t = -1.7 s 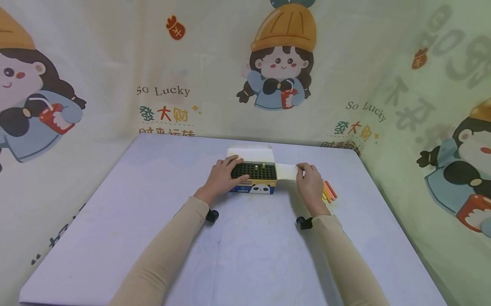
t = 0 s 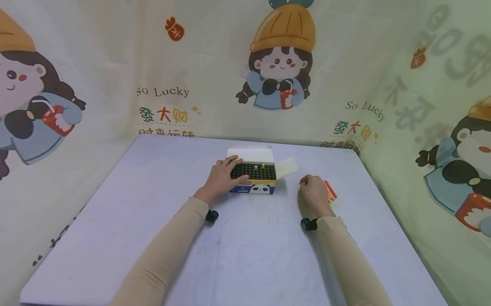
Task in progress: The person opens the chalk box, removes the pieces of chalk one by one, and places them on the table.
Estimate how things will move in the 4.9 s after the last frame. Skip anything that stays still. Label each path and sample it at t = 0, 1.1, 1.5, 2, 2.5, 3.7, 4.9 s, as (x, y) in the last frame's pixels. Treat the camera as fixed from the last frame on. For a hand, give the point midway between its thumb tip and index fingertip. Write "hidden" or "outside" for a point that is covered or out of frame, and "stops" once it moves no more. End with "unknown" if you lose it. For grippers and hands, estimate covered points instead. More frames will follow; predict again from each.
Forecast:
right hand: (304, 185) (308, 156) (296, 151) (276, 154) (262, 164) (262, 165) (263, 159)

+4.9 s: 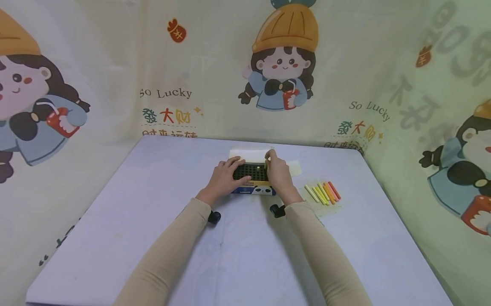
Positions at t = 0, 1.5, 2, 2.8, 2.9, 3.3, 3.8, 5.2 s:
green chalk stick: (267, 161) (293, 150) (305, 160) (309, 178) (309, 179) (306, 182) (305, 185) (309, 195)
right hand: (265, 159) (292, 149) (303, 157) (308, 178) (307, 179) (306, 182) (307, 185) (300, 158)

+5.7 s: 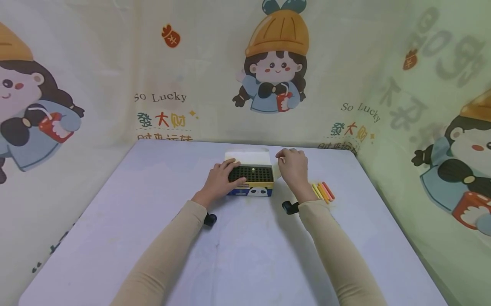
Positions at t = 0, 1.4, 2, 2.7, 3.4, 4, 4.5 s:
pale green chalk stick: (254, 169) hidden (253, 167) (254, 163) (262, 149) (284, 148) hidden
right hand: (280, 158) (252, 170) (252, 168) (252, 164) (259, 148) (281, 148) unknown

